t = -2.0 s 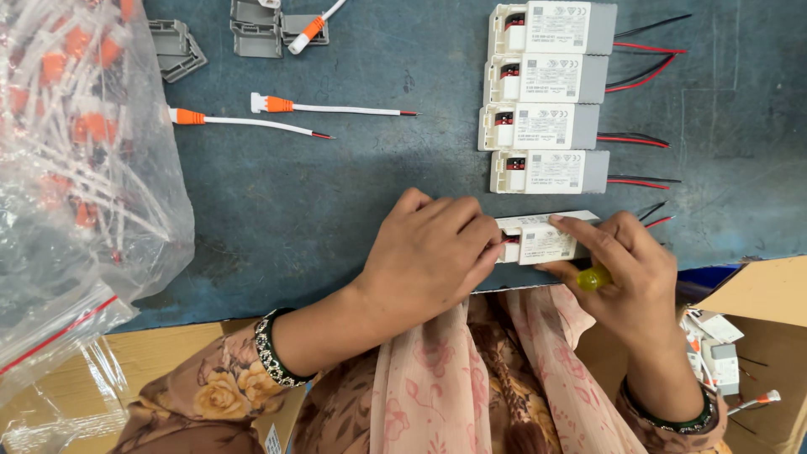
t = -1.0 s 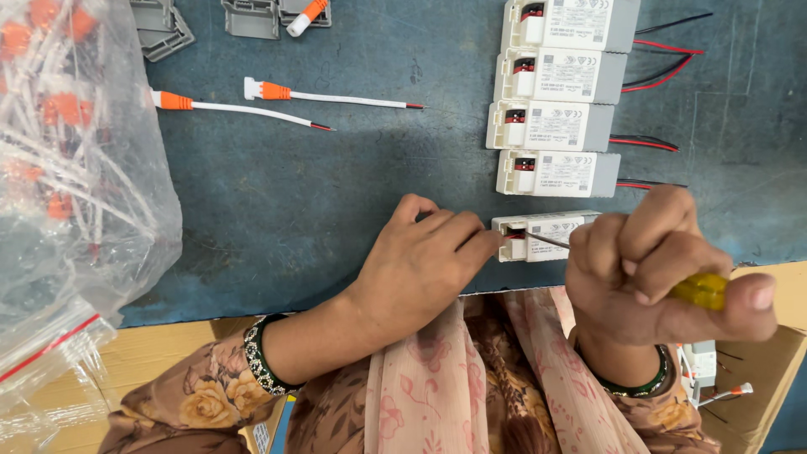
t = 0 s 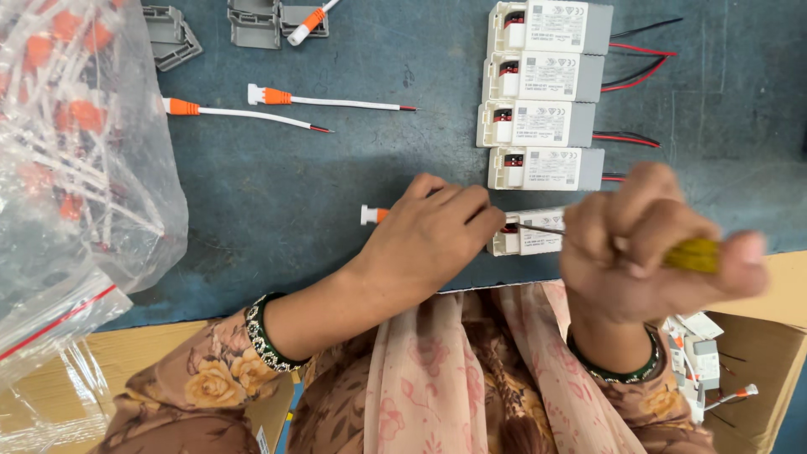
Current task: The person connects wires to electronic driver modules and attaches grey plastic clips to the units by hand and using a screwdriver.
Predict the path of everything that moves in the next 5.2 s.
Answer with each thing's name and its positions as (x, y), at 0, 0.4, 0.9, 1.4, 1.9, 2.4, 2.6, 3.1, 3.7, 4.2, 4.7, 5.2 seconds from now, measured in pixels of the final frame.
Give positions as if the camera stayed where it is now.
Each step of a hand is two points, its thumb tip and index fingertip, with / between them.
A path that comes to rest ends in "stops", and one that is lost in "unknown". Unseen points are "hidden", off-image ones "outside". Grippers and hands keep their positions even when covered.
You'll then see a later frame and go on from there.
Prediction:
yellow-handled screwdriver: (662, 251) (657, 279) (633, 297) (634, 293) (742, 269) (709, 262) (618, 246) (634, 251) outside (684, 169) (660, 208) (698, 192)
white cable with orange connector: (422, 221) (419, 224) (417, 234) (424, 244) (432, 254) stops
white cable with orange connector: (328, 102) (328, 102) (328, 102) (328, 102) (350, 102) (354, 131) (478, 205) (496, 234) (431, 172) (427, 178) (427, 181) (429, 184)
left hand: (480, 234)/(489, 226) (472, 241)/(486, 227) (470, 245)/(479, 234) (475, 246)/(480, 236) (359, 144)/(353, 118) (422, 149)/(412, 134) (527, 212)/(530, 191) (566, 233)/(549, 218) (512, 167)/(500, 161) (505, 164)/(492, 161) stops
right hand: (766, 246)/(649, 268) (761, 275)/(645, 291) (714, 289)/(617, 301) (724, 279)/(619, 289) outside/(771, 293) (652, 252)/(643, 250) (552, 235)/(553, 218) (567, 225)/(575, 222) outside/(764, 263) (785, 138)/(656, 197) (738, 191)/(637, 221) outside/(682, 209)

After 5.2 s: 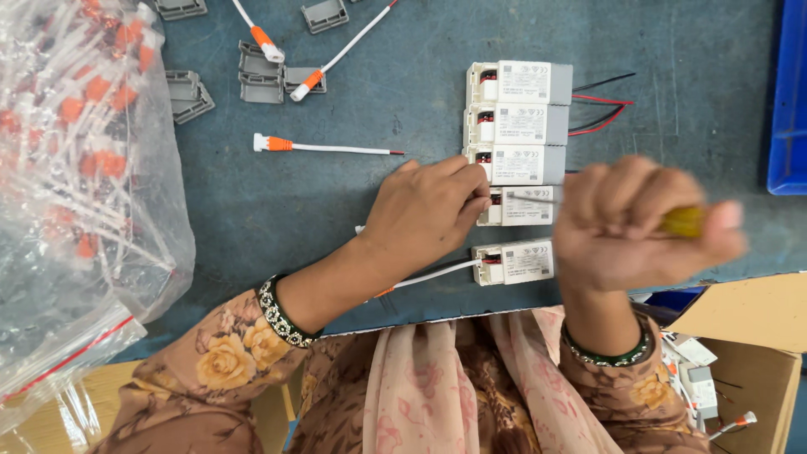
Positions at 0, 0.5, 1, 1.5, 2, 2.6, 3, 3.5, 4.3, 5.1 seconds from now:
yellow-handled screwdriver: (656, 218) (644, 187) (619, 200) (612, 205) (610, 212) (615, 219) (621, 219) (717, 245) (616, 245) (693, 249)
white and grey driver module: (523, 206) (521, 208) (518, 207) (517, 208) (527, 210) (525, 206) (529, 211) (509, 229) stops
white and grey driver module: (516, 165) (516, 165) (515, 161) (521, 162) (532, 158) (543, 162) stops
white cable with orange connector: (422, 216) (424, 209) (422, 205) (436, 243) (432, 230) (428, 213) (434, 205) (394, 229) stops
white cable with orange connector: (327, 149) (327, 149) (327, 149) (327, 149) (327, 149) (327, 149) (327, 149) (378, 142) (516, 223) (458, 199)
left hand: (488, 200)/(478, 196) (490, 203)/(488, 196) (491, 211)/(490, 202) (492, 207)/(486, 192) (496, 191)/(491, 196) (470, 221)/(487, 201) (483, 221)/(485, 213) (393, 149)/(393, 120) (540, 232)/(530, 214) (529, 204)/(514, 201)
right hand: (751, 205)/(644, 233) (715, 159)/(626, 213) (679, 178)/(601, 221) (668, 186)/(593, 226) (667, 194)/(591, 229) (670, 202)/(596, 234) (696, 201)/(610, 227) outside/(737, 262) (553, 225)/(557, 218) (633, 216)/(634, 211)

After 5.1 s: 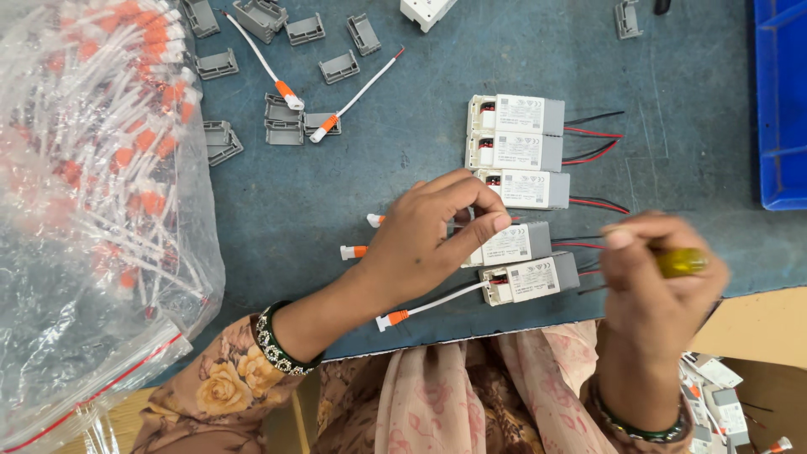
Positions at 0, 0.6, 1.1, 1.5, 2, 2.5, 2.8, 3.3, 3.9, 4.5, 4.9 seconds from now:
yellow-handled screwdriver: (668, 264) (597, 266) (602, 246) (632, 170) (599, 186) (574, 227) (623, 206) (609, 195) (583, 201) (584, 193) (587, 188)
white and grey driver module: (522, 189) (522, 189) (522, 189) (515, 195) (510, 196) (498, 203) (509, 205) (506, 209) stops
white cable with orange connector: (441, 223) (444, 229) (431, 221) (416, 191) (415, 194) (418, 203) (418, 207) (418, 209) (421, 222) (416, 205) (417, 215)
left hand: (509, 226)/(498, 224) (512, 248)/(503, 230) (490, 207)/(481, 206) (480, 182)/(469, 183) (480, 188)/(467, 184) (483, 193)/(472, 190) (479, 204)/(474, 202) (477, 212)/(478, 206) (486, 220)/(480, 209) (483, 213)/(479, 190) (475, 187)/(467, 190)
right hand: (611, 234)/(611, 230) (532, 250)/(536, 241) (558, 230)/(559, 231) (710, 141)/(616, 194) (648, 158)/(585, 210) (610, 212)/(570, 239) (678, 180)/(609, 222) (663, 169)/(598, 218) (623, 175)/(574, 224) (623, 166)/(571, 218) (626, 160)/(572, 215)

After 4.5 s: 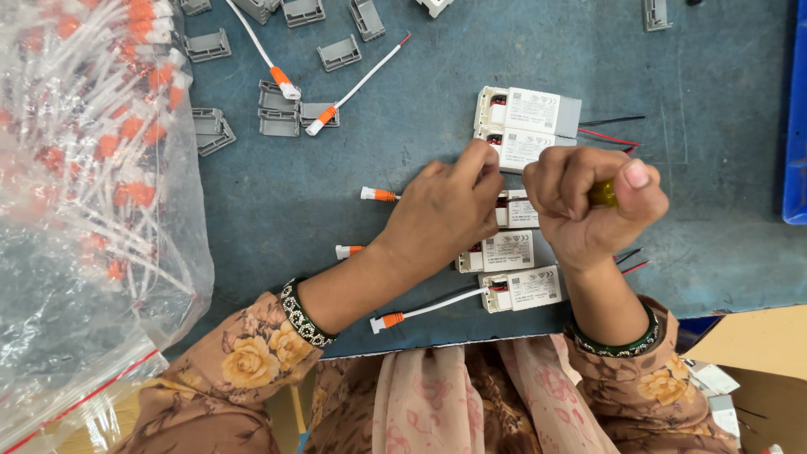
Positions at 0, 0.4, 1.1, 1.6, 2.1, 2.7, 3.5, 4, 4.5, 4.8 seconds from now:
yellow-handled screwdriver: (598, 193) (601, 188) (599, 190) (600, 191) (607, 209) (614, 195) (670, 194) (775, 277) (643, 257) (649, 271)
white and grey driver module: (517, 211) (519, 211) (524, 212) (525, 211) (523, 210) (523, 206) (540, 211) (559, 214) stops
white cable with orange connector: (422, 199) (427, 209) (436, 226) (495, 205) (480, 202) (473, 188) (485, 214) (436, 226) stops
white cable with orange connector: (359, 86) (359, 86) (359, 86) (359, 86) (359, 86) (359, 86) (359, 86) (374, 70) (510, 217) (518, 236)
left hand: (491, 209)/(488, 187) (484, 183)/(476, 185) (497, 195)/(486, 198) (487, 209)/(488, 199) (475, 218)/(490, 201) (492, 197)/(480, 190) (500, 191)/(491, 179) (410, 60)/(393, 39) (541, 225)/(542, 215) (569, 252)/(563, 239)
right hand: (641, 166)/(583, 218) (644, 160)/(584, 215) (644, 165)/(582, 216) (646, 166)/(583, 218) (659, 188)/(588, 230) (664, 176)/(595, 219) (750, 177)/(649, 214) outside/(731, 293) (582, 232)/(588, 209) (581, 243)/(584, 235)

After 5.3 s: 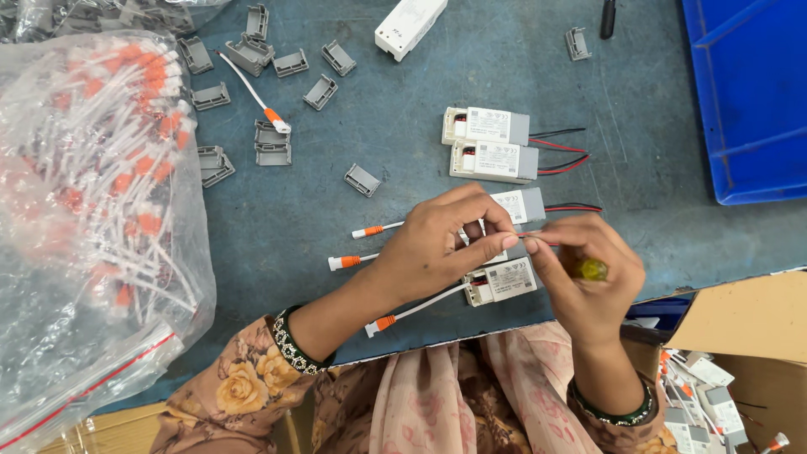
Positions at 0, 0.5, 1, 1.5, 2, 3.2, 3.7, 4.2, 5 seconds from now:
yellow-handled screwdriver: (589, 270) (588, 265) (583, 268) (598, 270) (562, 275) (540, 186) (532, 197) (598, 162) (564, 179)
white and grey driver module: (494, 161) (494, 161) (494, 161) (494, 161) (494, 161) (494, 161) (494, 161) (482, 189) (471, 183)
white cable with orange connector: (469, 236) (463, 242) (456, 245) (460, 238) (460, 235) (411, 185) (408, 188) (396, 201) (390, 194)
left hand: (509, 237)/(500, 231) (505, 248)/(494, 235) (510, 251)/(503, 242) (503, 238)/(497, 242) (503, 241)/(496, 246) (462, 184)/(463, 176) (466, 177)/(466, 175) (458, 190)/(451, 187) (459, 192)/(451, 187)
right hand: (548, 232)/(553, 234) (532, 246)/(538, 235) (525, 249)/(530, 243) (529, 243)/(548, 228) (516, 238)/(534, 236) (486, 188)/(487, 174) (489, 190)/(497, 188) (664, 123)/(591, 190) (598, 150)/(555, 206)

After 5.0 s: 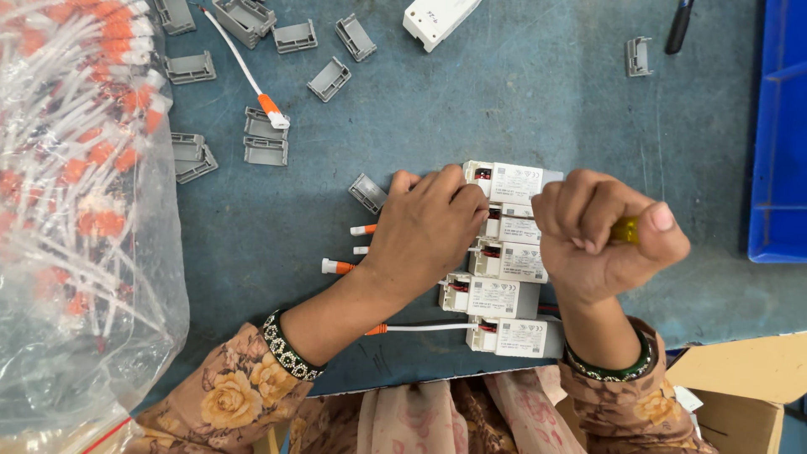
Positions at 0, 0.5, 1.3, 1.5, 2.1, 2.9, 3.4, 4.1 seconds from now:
yellow-handled screwdriver: (615, 228) (613, 253) (637, 224) (633, 230) (597, 232) (598, 228) (601, 231) (609, 231)
left hand: (485, 214)/(477, 208) (483, 215)/(475, 215) (487, 218)/(489, 216) (488, 217)/(487, 216) (493, 222)/(492, 215) (481, 207)/(484, 204) (479, 222)/(480, 215) (467, 225)/(478, 216)
right hand: (667, 208)/(595, 252) (652, 237)/(598, 268) (696, 200)/(617, 244) (695, 205)/(616, 246) (648, 212)/(581, 252) (649, 207)/(583, 246) (650, 209)/(587, 245) (660, 212)/(591, 249)

